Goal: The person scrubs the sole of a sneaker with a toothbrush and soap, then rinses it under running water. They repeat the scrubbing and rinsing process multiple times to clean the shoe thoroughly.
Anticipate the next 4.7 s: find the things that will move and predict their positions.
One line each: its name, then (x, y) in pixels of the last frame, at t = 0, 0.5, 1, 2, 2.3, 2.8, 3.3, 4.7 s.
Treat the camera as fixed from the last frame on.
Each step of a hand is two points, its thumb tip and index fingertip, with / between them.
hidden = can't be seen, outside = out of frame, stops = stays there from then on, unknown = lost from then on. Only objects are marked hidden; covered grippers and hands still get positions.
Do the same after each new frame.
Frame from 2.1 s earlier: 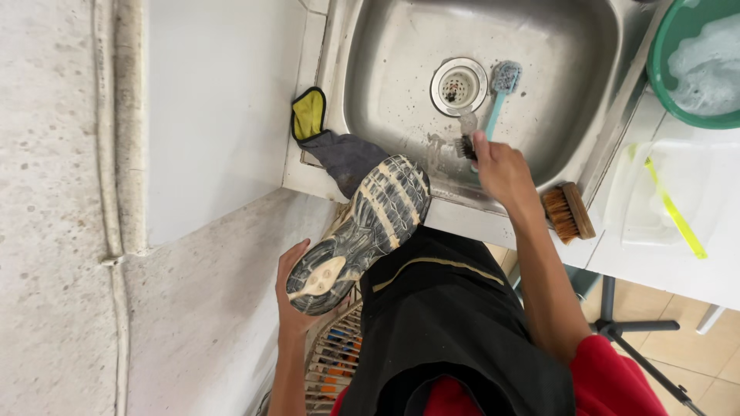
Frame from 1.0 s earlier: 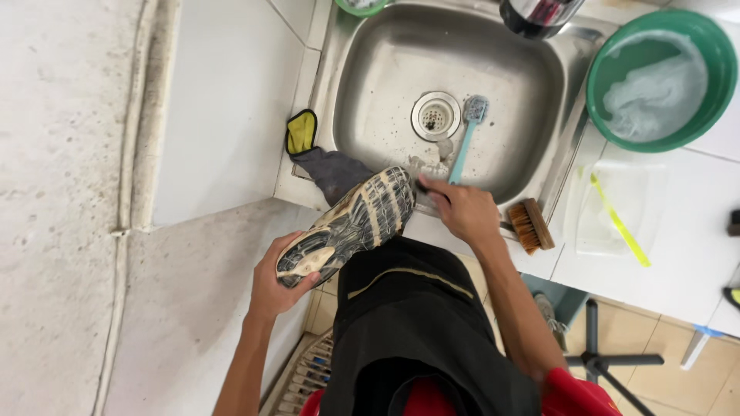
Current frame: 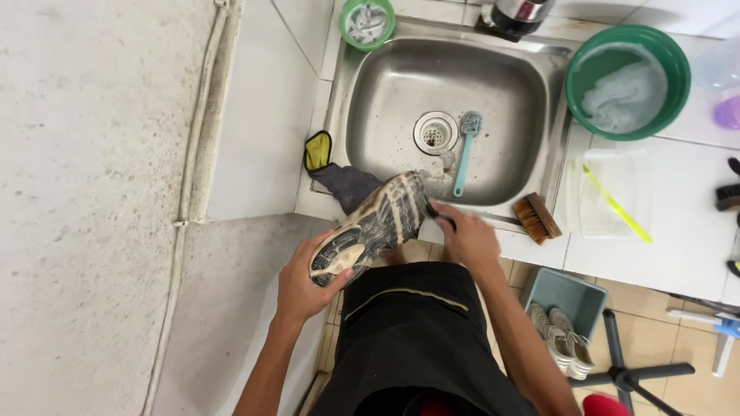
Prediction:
black-soled sneaker: (372, 226) (377, 226) (372, 227) (371, 228) (374, 223) (373, 224) (379, 218) (381, 210)
small black brush: (449, 223) (433, 178) (440, 224) (420, 194) (432, 193) (413, 209) (427, 248) (415, 239)
left hand: (354, 272)/(333, 232) (359, 276)/(341, 234) (355, 271)/(335, 231) (359, 267)/(344, 225) (359, 269)/(346, 225) (365, 270)/(346, 228) (368, 261)/(348, 218) (372, 252)/(353, 209)
right hand: (436, 222)/(435, 209) (422, 175)/(420, 162) (429, 219)/(429, 203) (415, 192)/(406, 174) (428, 192)/(418, 174) (406, 205)/(398, 188) (417, 246)/(413, 229) (409, 239)/(401, 220)

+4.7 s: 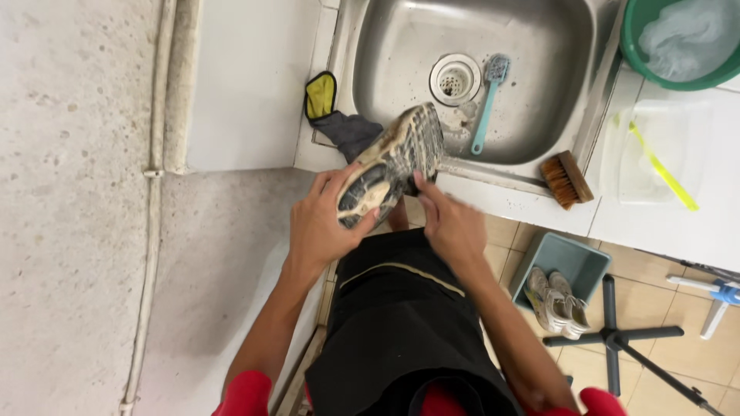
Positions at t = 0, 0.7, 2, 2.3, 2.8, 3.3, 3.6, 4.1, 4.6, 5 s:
black-soled sneaker: (392, 165) (391, 165) (387, 152) (391, 153) (390, 155) (382, 158) (394, 168) (402, 165) (401, 163) (413, 168)
small black brush: (428, 199) (431, 188) (442, 195) (429, 193) (442, 195) (459, 182) (479, 121) (470, 145) (475, 152) (462, 152)
left hand: (381, 213)/(359, 164) (378, 214)/(359, 165) (384, 201)/(355, 138) (389, 205)/(363, 136) (390, 202)/(363, 131) (390, 172)/(384, 111) (389, 178)/(385, 118) (405, 217)/(401, 118) (412, 213)/(393, 114) (426, 211)/(423, 117)
right hand: (421, 199)/(412, 178) (413, 187)/(409, 170) (434, 202)/(421, 185) (419, 191)/(409, 170) (436, 206)/(435, 192) (418, 165)/(432, 195) (443, 111)/(451, 142) (472, 116)/(465, 156) (471, 130)/(465, 169) (466, 124)/(450, 159)

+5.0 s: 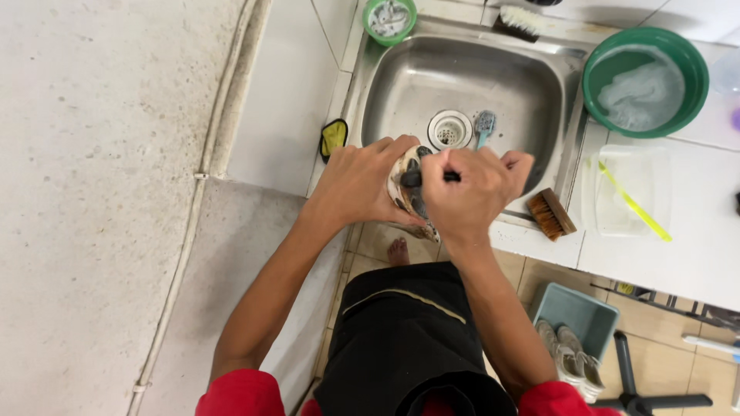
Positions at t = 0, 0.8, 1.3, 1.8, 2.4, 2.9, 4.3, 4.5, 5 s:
black-soled sneaker: (410, 191) (413, 191) (397, 196) (398, 188) (394, 194) (396, 179) (400, 179) (399, 181) (382, 174)
small black brush: (451, 177) (476, 174) (476, 175) (465, 119) (466, 122) (464, 142) (468, 174) (467, 185) (417, 196)
left hand: (422, 228)/(418, 148) (423, 235)/(412, 152) (377, 231)/(398, 155) (380, 223)/(396, 152) (370, 225)/(401, 157) (378, 216)/(396, 150) (380, 217)/(396, 148) (380, 217)/(394, 148) (360, 211)/(382, 146)
right hand: (453, 155)/(441, 182) (470, 156)/(463, 186) (473, 150)/(461, 182) (428, 121)/(441, 148) (454, 99)/(470, 125) (436, 133)/(448, 156) (469, 146)/(467, 187) (454, 191)/(462, 155) (397, 185)/(389, 168)

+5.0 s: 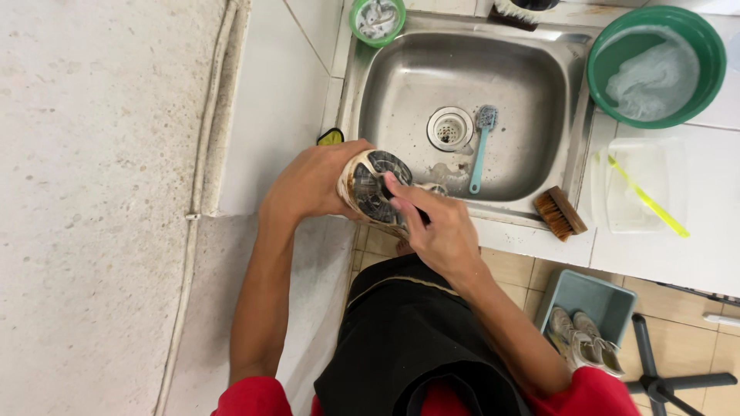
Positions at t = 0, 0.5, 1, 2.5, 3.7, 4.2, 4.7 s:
black-soled sneaker: (379, 190) (384, 195) (383, 201) (420, 174) (410, 106) (417, 105) (427, 106)
small black brush: (416, 210) (424, 206) (432, 222) (484, 158) (478, 170) stops
left hand: (359, 229)/(377, 161) (369, 233)/(380, 169) (361, 237)/(370, 174) (403, 216)/(417, 137) (396, 129)/(435, 56) (405, 126)/(445, 64) (412, 127)/(436, 70)
right hand: (394, 203)/(385, 187) (410, 197)/(395, 194) (418, 217)/(404, 209) (491, 182)/(489, 150) (468, 51)/(445, 67) (485, 46)/(473, 64) (494, 40)/(475, 58)

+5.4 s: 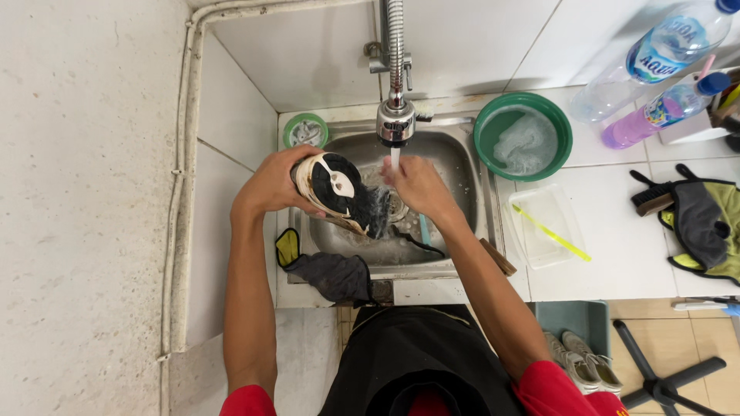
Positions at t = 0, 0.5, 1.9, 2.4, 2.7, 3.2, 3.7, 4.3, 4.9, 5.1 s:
black-soled sneaker: (340, 194) (350, 207) (355, 212) (312, 257) (318, 273) (325, 278) (316, 290) (313, 303) (315, 297) (319, 294)
light blue scrub brush: (424, 229) (424, 229) (424, 229) (424, 229) (424, 229) (424, 229) (425, 226) (417, 243) (399, 225) (405, 221)
left hand: (326, 221)/(330, 159) (341, 231)/(349, 176) (345, 236)/(348, 184) (291, 284)/(277, 229) (294, 298)/(278, 246) (328, 309)/(319, 252) (315, 322)/(299, 269) (307, 344)/(283, 297) (311, 341)/(293, 286) (314, 336)/(299, 279)
right hand: (382, 165)/(382, 186) (374, 162)/(376, 187) (380, 181)/(360, 180) (398, 198)/(391, 203) (391, 198)/(384, 203) (381, 189)/(368, 208) (407, 199)/(411, 186) (385, 206)/(383, 210) (388, 165)/(385, 182) (390, 166)/(381, 195)

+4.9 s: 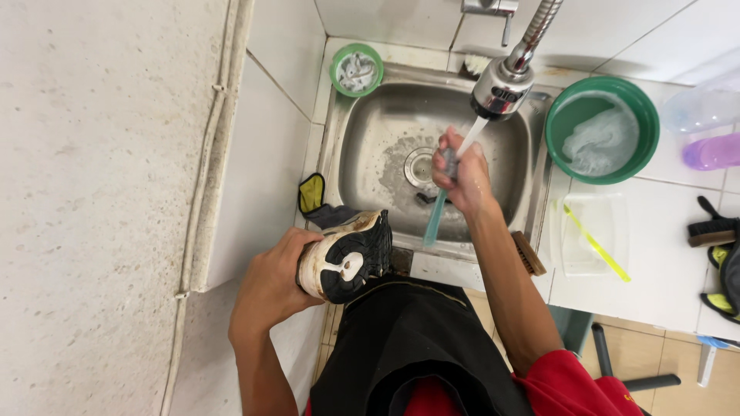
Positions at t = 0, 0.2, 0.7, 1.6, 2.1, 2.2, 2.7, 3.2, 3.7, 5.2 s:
black-soled sneaker: (345, 257) (350, 254) (355, 244) (368, 218) (372, 219) (371, 222) (422, 242) (420, 238) (398, 242) (395, 249)
light blue scrub brush: (442, 196) (452, 194) (458, 168) (499, 78) (472, 190) (483, 216) (590, 166) (593, 156) (451, 251) (416, 284)
chrome faucet handle: (508, 23) (508, 23) (508, 23) (506, 3) outside outside outside outside hidden hidden
left hand: (332, 299)/(324, 241) (335, 296)/(331, 234) (347, 281)/(336, 222) (379, 248)/(373, 182) (380, 262)/(364, 186) (370, 259)/(364, 193) (407, 277)/(398, 209) (407, 276)/(394, 211) (391, 279)/(384, 222) (382, 291)/(376, 235)
right hand: (451, 127)/(441, 145) (454, 129)/(434, 160) (442, 151)/(442, 142) (484, 31)/outside (447, 175)/(458, 147) (448, 202)/(449, 184) (590, 146)/(581, 136) (566, 123)/(579, 115) (417, 247)/(420, 232) (374, 298)/(368, 285)

